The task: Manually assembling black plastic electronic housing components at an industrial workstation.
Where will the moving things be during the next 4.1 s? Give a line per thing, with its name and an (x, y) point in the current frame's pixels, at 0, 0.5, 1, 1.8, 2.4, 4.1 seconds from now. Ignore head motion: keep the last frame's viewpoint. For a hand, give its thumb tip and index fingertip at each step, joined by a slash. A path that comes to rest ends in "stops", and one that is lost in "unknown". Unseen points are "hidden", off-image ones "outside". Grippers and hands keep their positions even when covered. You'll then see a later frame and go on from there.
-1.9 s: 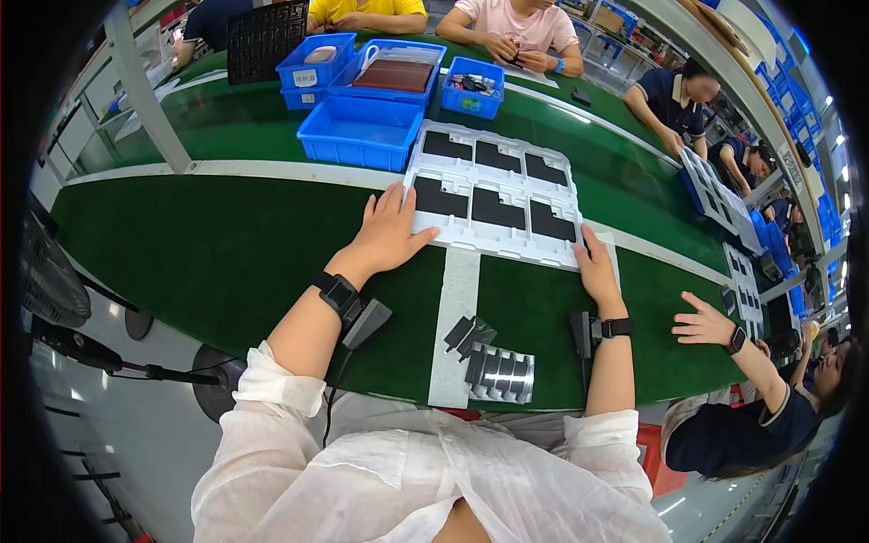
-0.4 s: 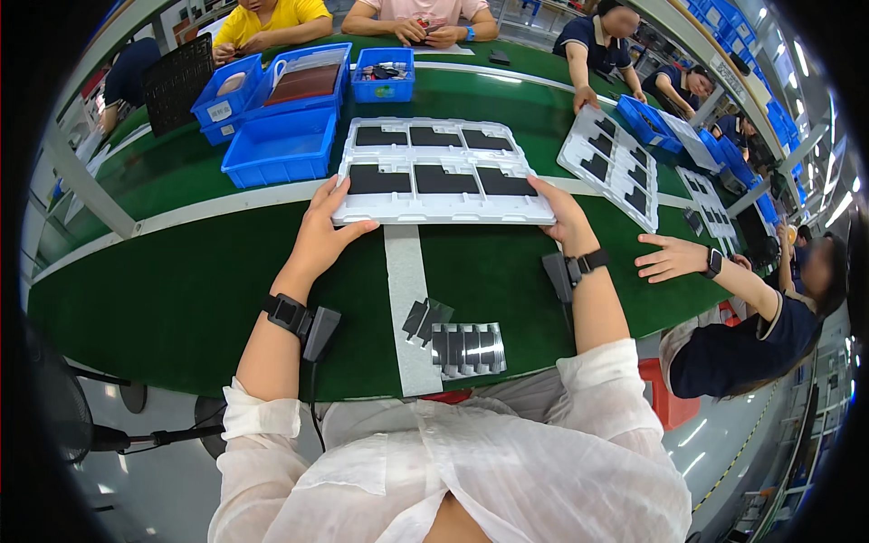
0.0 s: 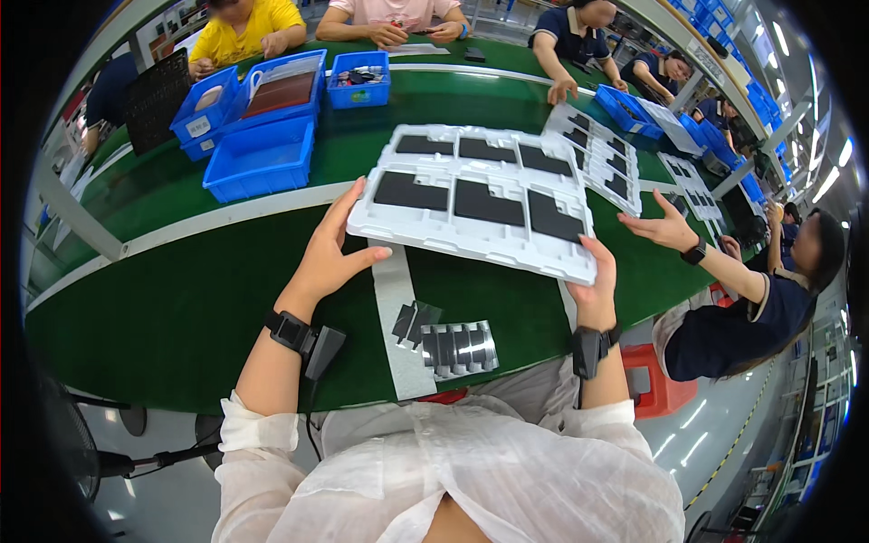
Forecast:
white tray of black housings: (482, 190) (604, 197) (685, 180) (672, 219) stops
white tray of black housings: (597, 152) (597, 152) (597, 152) (592, 150) (573, 143) (565, 151)
left hand: (385, 253)/(366, 184) (395, 275)/(403, 247) (392, 273)/(403, 248) (389, 272)/(400, 249) (391, 268)/(401, 248) (449, 373)/(446, 305)
right hand: (580, 238)/(570, 213) (644, 265)/(648, 240) (711, 238)/(704, 223) (610, 209)/(624, 199) (572, 200)/(590, 187) (484, 336)/(481, 302)

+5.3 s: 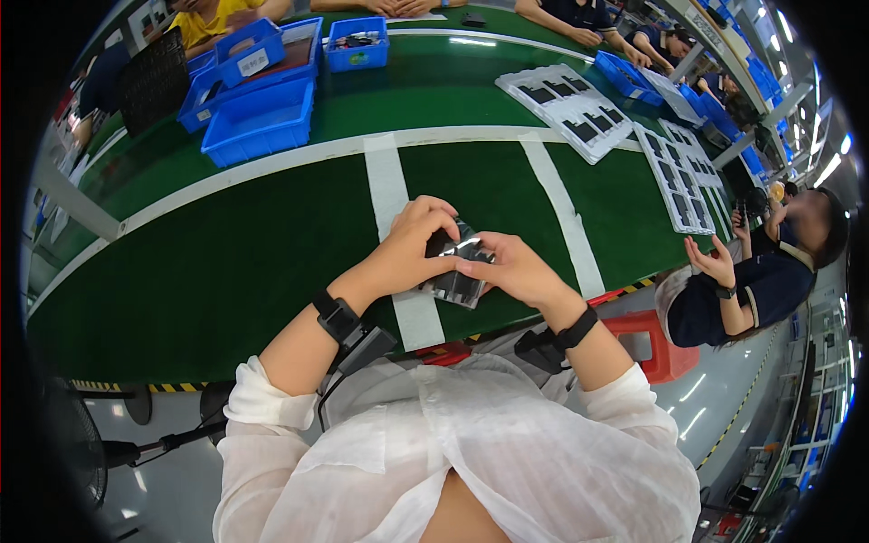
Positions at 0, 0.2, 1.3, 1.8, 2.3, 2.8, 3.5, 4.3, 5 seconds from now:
white tray of black housings: (566, 107) (566, 107) (566, 107) (565, 102) (568, 97) (569, 75) (447, 99) (406, 124) (408, 131)
bunch of clear sheets with black stickers: (459, 267) (524, 215) hidden hidden hidden hidden hidden hidden hidden
left hand: (459, 264)/(454, 238) (443, 228)/(438, 207) (434, 240)/(433, 233) (436, 250)/(435, 242) (436, 252)/(437, 250) (439, 246)/(434, 247) (367, 166)/(354, 156) (351, 171)/(332, 149) (348, 182)/(335, 159)
right hand: (466, 255)/(456, 253) (544, 220)/(537, 209) (639, 168)/(630, 172) (598, 139)/(601, 153) (610, 130)/(612, 139) (611, 110)/(608, 107) (483, 118)/(490, 115) (480, 122)/(480, 116) (506, 147)/(500, 128)

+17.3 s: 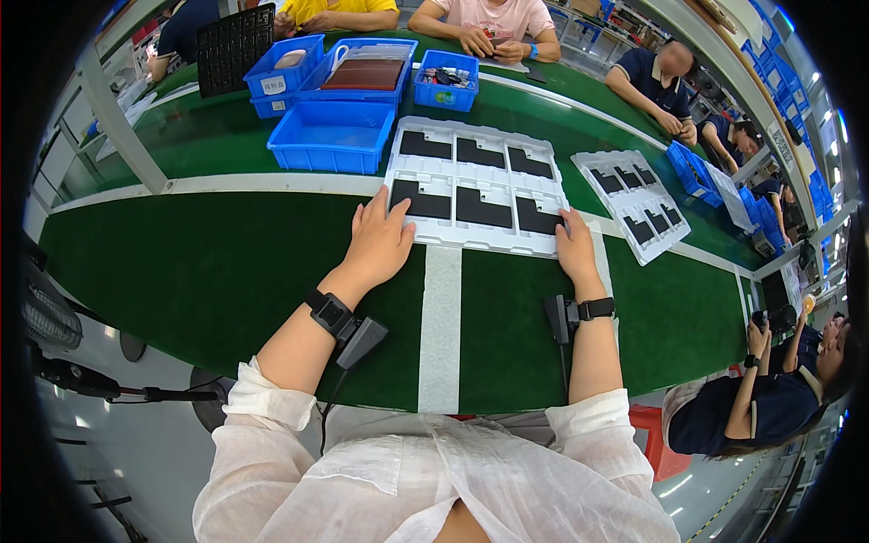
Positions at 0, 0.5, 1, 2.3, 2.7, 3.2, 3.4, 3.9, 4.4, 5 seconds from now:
stack of clear sheets with black stickers: hidden hidden (735, 305) (657, 325) (661, 331) (511, 364) (467, 370) (467, 366) stops

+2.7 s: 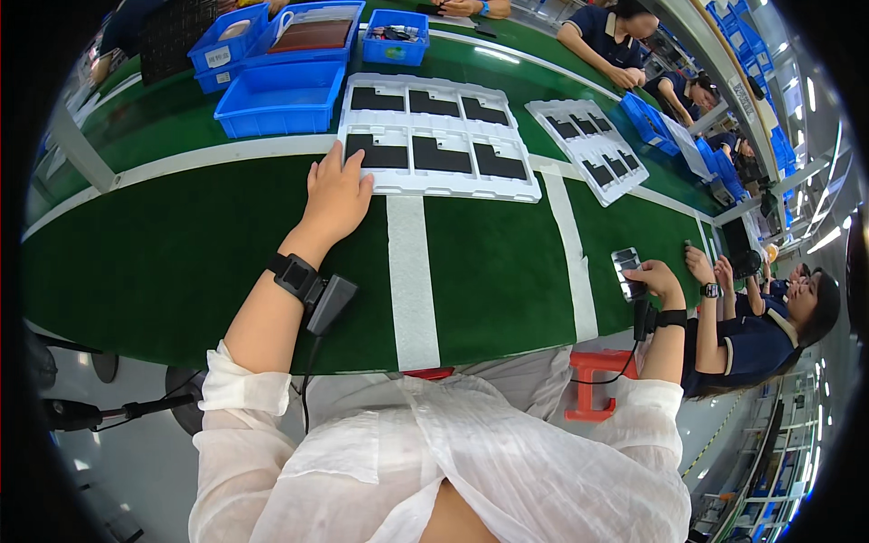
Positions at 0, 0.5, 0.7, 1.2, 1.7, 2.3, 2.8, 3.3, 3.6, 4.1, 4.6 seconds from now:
stack of clear sheets with black stickers: (629, 273) (489, 309) (445, 320) (443, 317) stops
clear sheet with black stickers: hidden hidden hidden hidden hidden hidden (439, 284) (419, 237) (432, 233) (437, 244) (431, 226)
right hand: (625, 272)/(636, 274) (496, 315)/(491, 296) (451, 325)/(442, 291) (461, 335)/(451, 279) (457, 332)/(451, 283) (456, 320)/(452, 275) (456, 320)/(455, 269) (454, 338)/(452, 280) (457, 333)/(457, 287) (466, 232)/(473, 227) (490, 208)/(499, 202)

